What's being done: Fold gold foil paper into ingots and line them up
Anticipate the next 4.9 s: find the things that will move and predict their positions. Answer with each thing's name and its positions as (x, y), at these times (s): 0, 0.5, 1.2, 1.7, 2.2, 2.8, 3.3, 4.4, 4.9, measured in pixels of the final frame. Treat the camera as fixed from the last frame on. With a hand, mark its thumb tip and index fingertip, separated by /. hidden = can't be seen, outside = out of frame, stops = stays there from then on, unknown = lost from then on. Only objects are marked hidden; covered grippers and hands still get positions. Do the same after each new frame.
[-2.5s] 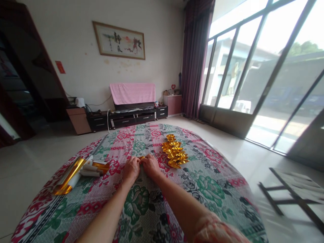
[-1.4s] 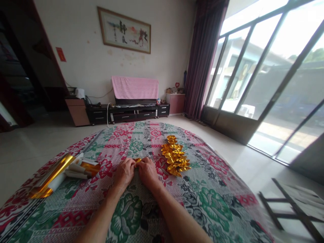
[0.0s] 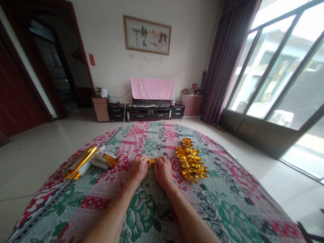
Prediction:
left hand: (147, 162)/(151, 162) (147, 162)/(151, 162) (146, 162)/(150, 165) (144, 165)/(149, 167) (144, 165)/(148, 166) (145, 166)/(148, 168) (146, 163)/(148, 165) (145, 163)/(150, 158) (146, 162)/(151, 159)
right hand: (156, 164)/(154, 161) (154, 165)/(153, 165) (153, 164)/(150, 168) (154, 165)/(150, 166) (154, 166)/(150, 168) (155, 170)/(150, 169) (153, 168)/(151, 167) (154, 164)/(151, 163) (155, 164)/(152, 160)

